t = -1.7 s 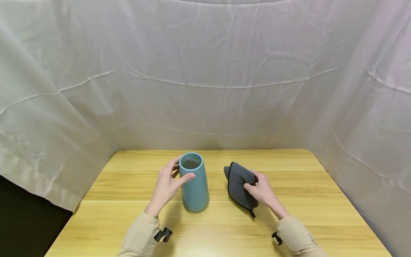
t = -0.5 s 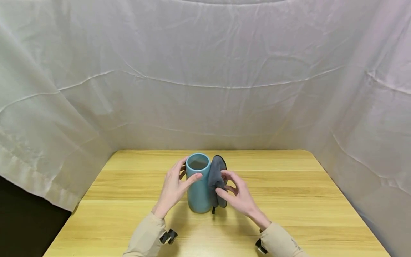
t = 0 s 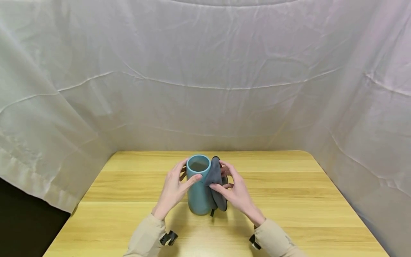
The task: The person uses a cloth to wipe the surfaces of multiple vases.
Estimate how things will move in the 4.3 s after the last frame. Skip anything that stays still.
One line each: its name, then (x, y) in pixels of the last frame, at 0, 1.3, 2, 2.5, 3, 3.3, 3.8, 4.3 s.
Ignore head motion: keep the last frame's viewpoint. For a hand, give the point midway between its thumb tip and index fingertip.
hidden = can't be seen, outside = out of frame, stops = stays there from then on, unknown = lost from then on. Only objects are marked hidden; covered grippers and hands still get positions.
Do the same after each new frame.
dark grey cloth: (215, 181) (215, 181) (214, 181) (216, 193) (216, 193) (215, 185) (215, 180) (215, 185)
right hand: (216, 174) (211, 173) (211, 174) (213, 188) (214, 185) (213, 177) (213, 172) (213, 180)

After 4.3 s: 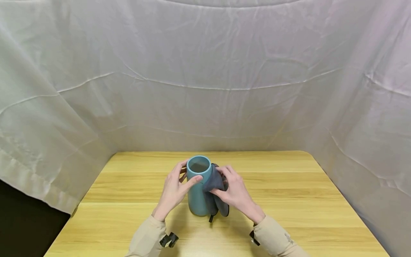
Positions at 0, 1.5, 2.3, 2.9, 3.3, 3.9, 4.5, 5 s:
dark grey cloth: (215, 186) (213, 182) (215, 195) (215, 196) (211, 189) (210, 186) (212, 186) (215, 197)
right hand: (213, 180) (212, 174) (216, 188) (216, 189) (212, 178) (212, 173) (213, 173) (217, 184)

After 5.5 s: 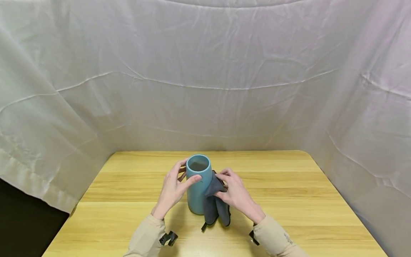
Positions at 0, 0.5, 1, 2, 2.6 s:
dark grey cloth: (214, 196) (213, 196) (213, 184) (215, 195) (215, 195)
right hand: (215, 183) (214, 186) (215, 173) (220, 185) (220, 186)

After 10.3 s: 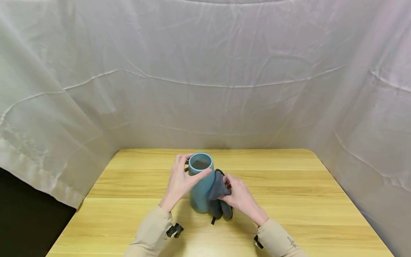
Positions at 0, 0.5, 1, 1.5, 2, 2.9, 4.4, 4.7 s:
dark grey cloth: (218, 192) (219, 191) (220, 191) (219, 193) (217, 182) (214, 179) (216, 186) (215, 183)
right hand: (221, 191) (222, 188) (223, 188) (223, 188) (220, 176) (216, 170) (218, 176) (216, 171)

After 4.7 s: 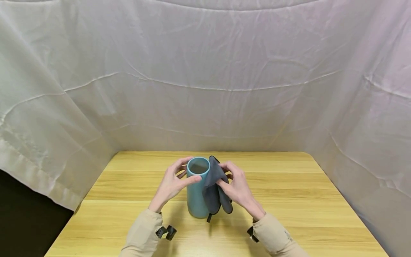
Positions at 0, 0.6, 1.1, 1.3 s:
dark grey cloth: (214, 185) (215, 188) (218, 196) (218, 196)
right hand: (216, 173) (218, 180) (221, 188) (221, 188)

